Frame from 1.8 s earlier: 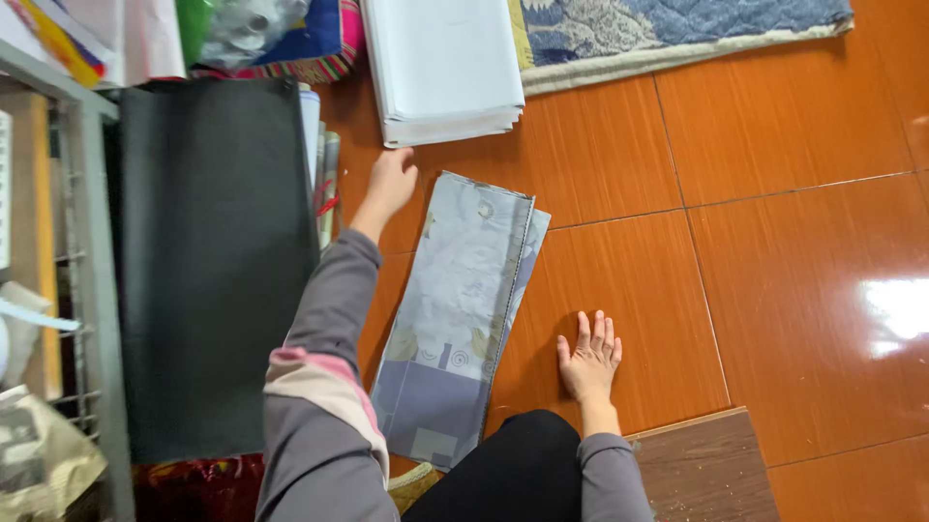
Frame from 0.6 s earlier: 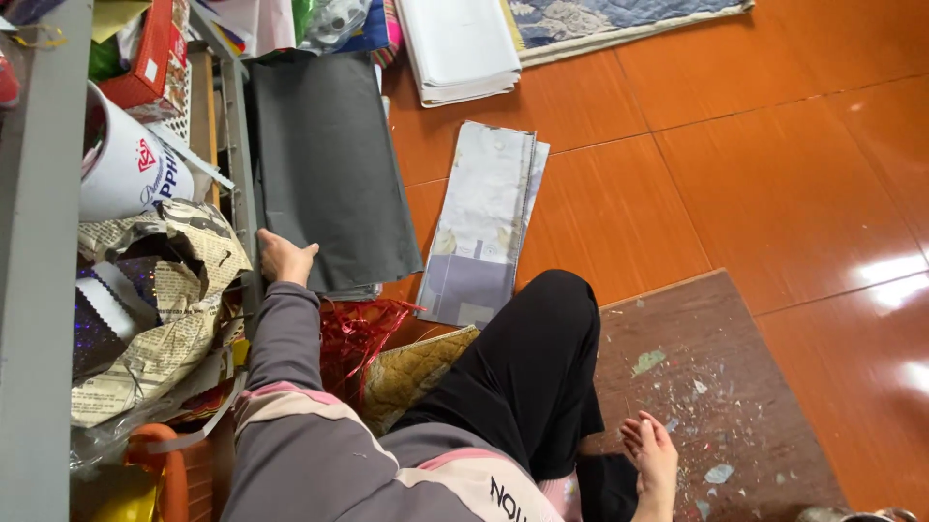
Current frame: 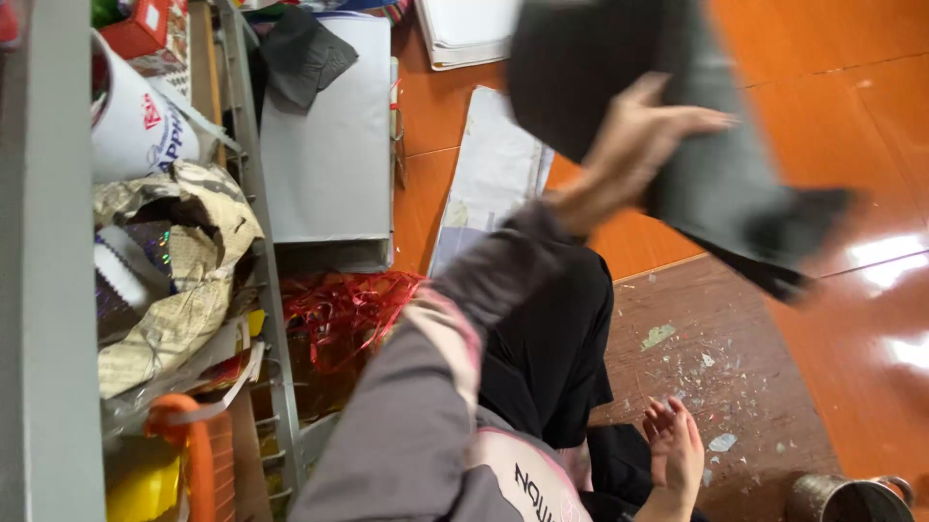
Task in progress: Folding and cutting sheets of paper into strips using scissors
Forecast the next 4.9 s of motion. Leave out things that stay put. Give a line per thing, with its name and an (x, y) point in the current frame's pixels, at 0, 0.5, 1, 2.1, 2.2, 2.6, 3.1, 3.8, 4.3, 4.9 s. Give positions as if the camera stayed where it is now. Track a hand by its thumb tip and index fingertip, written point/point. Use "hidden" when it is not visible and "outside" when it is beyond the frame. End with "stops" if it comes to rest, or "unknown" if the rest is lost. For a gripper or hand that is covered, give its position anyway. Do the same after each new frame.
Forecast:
folded stack of black paper sheets: (668, 130) (732, 322) (721, 333) (759, 351) (760, 352) (771, 351) (767, 345) (753, 343) (759, 348) (751, 343)
left hand: (726, 121)/(705, 93) (660, 358)/(649, 345) (650, 389)/(621, 350) (709, 413)/(704, 385) (704, 410)/(698, 384) (707, 407)/(703, 386) (709, 402)/(705, 395) (674, 384)/(674, 388) (686, 385)/(681, 388) (679, 323)/(684, 317)
right hand: (681, 414)/(670, 399) (728, 502)/(727, 497) (691, 446)/(713, 453) (718, 409)/(707, 408) (717, 407)/(707, 406) (720, 406)/(714, 405) (703, 403)/(700, 408) (698, 403)/(698, 410) (705, 399)/(703, 400) (723, 415)/(752, 422)

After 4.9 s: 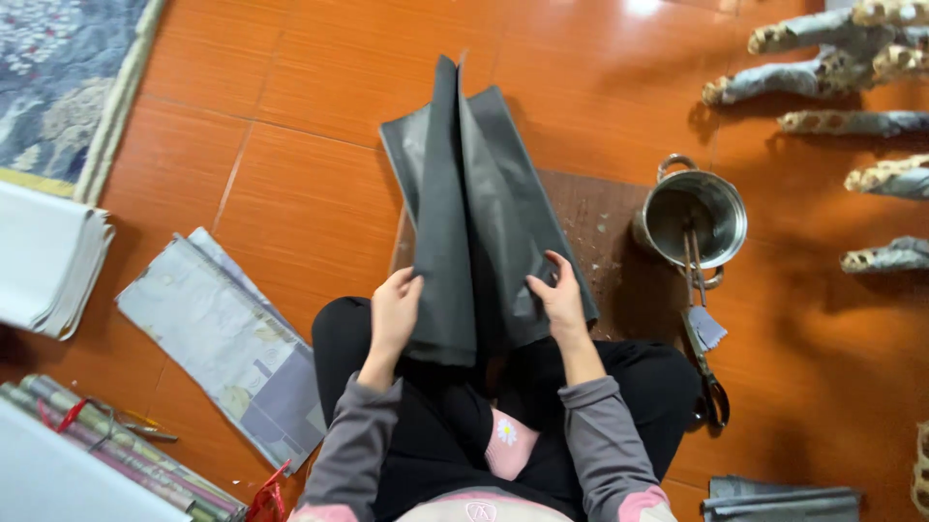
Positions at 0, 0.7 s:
folded stack of black paper sheets: (472, 225) (350, 274)
left hand: (418, 279)/(420, 266) (334, 355)/(324, 332)
right hand: (528, 278)/(550, 252) (349, 318)/(333, 294)

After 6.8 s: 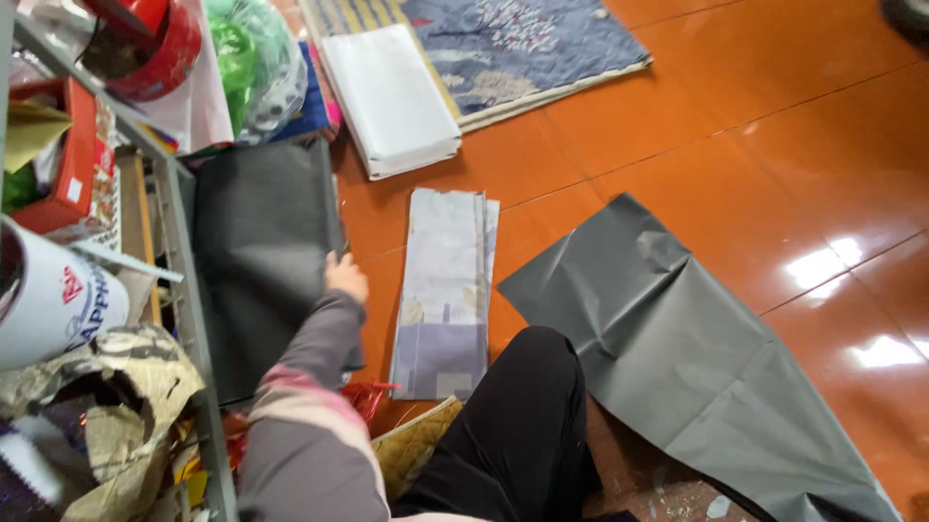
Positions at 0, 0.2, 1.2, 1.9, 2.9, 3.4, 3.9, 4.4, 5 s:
folded stack of black paper sheets: (269, 261) (259, 254) (424, 213) stops
single black paper sheet: hidden (693, 355) (689, 402) (602, 299) (737, 248) (712, 347) (682, 364) (686, 359) (689, 353)
left hand: (338, 251)/(350, 268) (344, 291)/(345, 284) (617, 358)/(618, 348) (520, 281)/(515, 273) (591, 160)/(587, 160) (570, 293)/(563, 297) (553, 297)/(544, 300) (572, 291)/(559, 294) (674, 381)/(692, 359)

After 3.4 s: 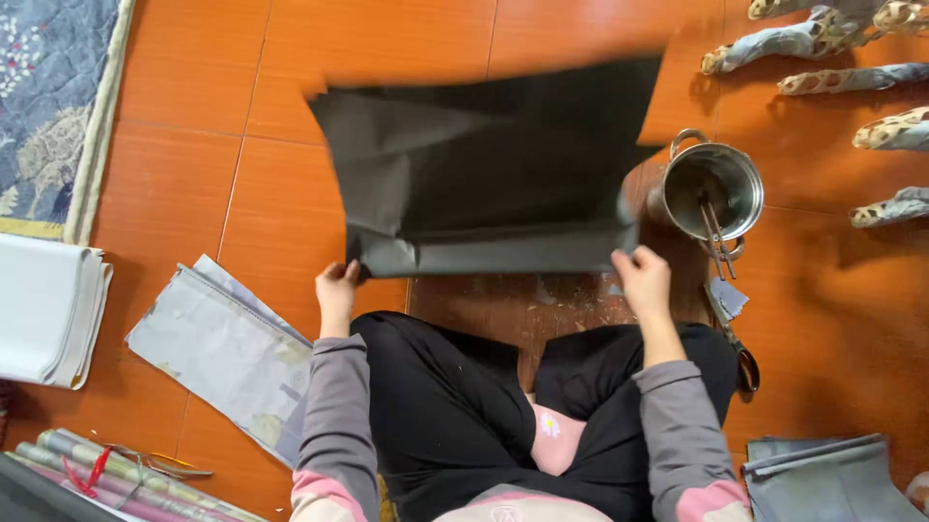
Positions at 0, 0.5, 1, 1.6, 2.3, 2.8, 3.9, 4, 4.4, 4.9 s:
single black paper sheet: (486, 174) (488, 204) (486, 199) (481, 192) (481, 196) (485, 193) (488, 197) (486, 196) (487, 195) (496, 205)
left hand: (359, 260)/(359, 269) (357, 273)/(356, 281) (361, 254)/(358, 264) (491, 235)/(484, 203) (502, 242)/(500, 217) (509, 254)/(502, 217) (566, 263)/(563, 235) (532, 268)/(532, 235) (417, 238)/(401, 217) (382, 206)/(359, 192)
right hand: (618, 256)/(621, 260) (608, 250)/(614, 257) (606, 214)/(612, 198) (602, 210)/(603, 197) (602, 209)/(604, 193) (527, 216)/(524, 206) (563, 249)/(571, 220) (560, 250)/(569, 221) (567, 248)/(581, 221) (608, 209)/(625, 200)

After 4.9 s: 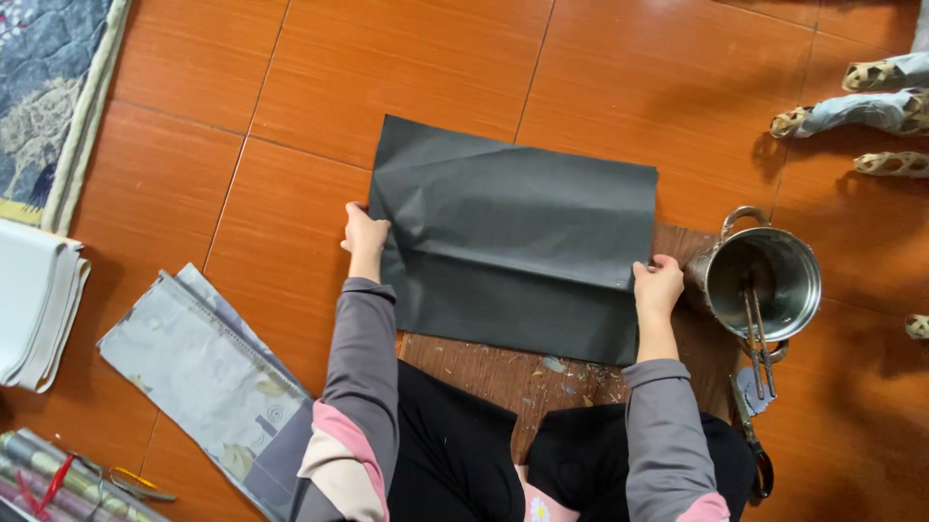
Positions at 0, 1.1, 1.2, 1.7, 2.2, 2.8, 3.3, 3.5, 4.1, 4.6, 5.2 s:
single black paper sheet: (512, 244) (520, 209) (527, 245) (515, 272) (519, 277) (519, 275) stops
left hand: (388, 226)/(365, 208) (353, 232)/(348, 231) (379, 269)/(373, 272) (373, 277)/(375, 291) (388, 271)/(377, 286) (383, 273)/(376, 285) (385, 275)/(380, 284) (387, 277)/(374, 256) (496, 325)/(500, 291) (473, 288)/(472, 252) (412, 239)/(397, 205)
right hand: (635, 265)/(655, 258) (713, 276)/(722, 293) (671, 313)/(677, 321) (647, 327)/(650, 328) (649, 328)/(656, 325) (654, 324)/(657, 327) (653, 323)/(658, 322) (655, 325)/(669, 305) (564, 275)/(568, 261) (569, 306)/(577, 277) (615, 281)/(638, 260)

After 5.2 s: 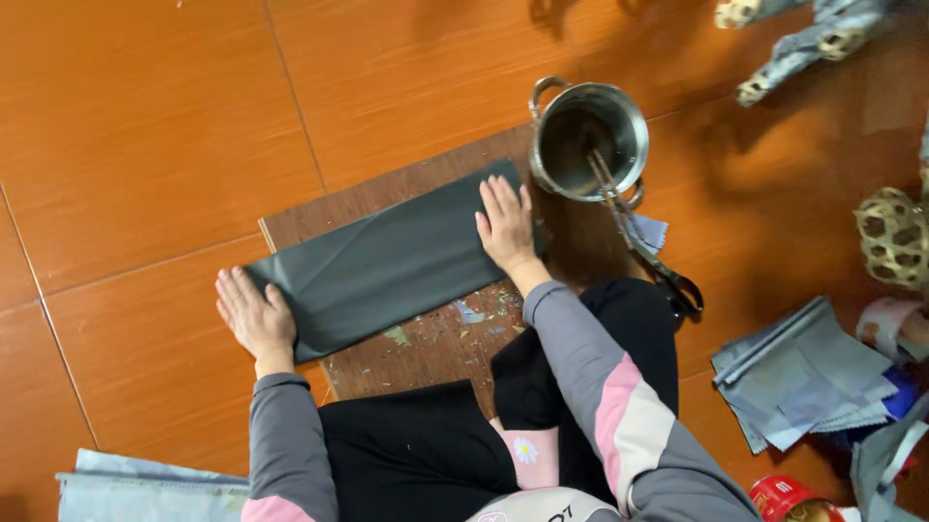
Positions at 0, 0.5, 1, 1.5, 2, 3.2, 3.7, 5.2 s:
single black paper sheet: (392, 261) (389, 263) (389, 263) (389, 263) (382, 268) (410, 295) (405, 299) (451, 273)
black-handled scissors: (668, 280) (668, 280) (689, 316) (497, 367) (475, 348) (473, 315) (460, 290) (497, 377)
left hand: (274, 288)/(235, 267) (263, 364)/(254, 355) (432, 327)/(430, 315) (434, 304)/(437, 298) (432, 293)/(432, 307) (451, 315)/(447, 329) (452, 321)/(448, 336) (452, 303)/(446, 312)
right hand: (475, 211)/(480, 181) (649, 269)/(652, 248) (699, 333)/(714, 300) (504, 363)/(484, 369) (462, 376)/(464, 356) (453, 341)/(462, 329) (437, 310)/(449, 294) (485, 407)/(485, 378)

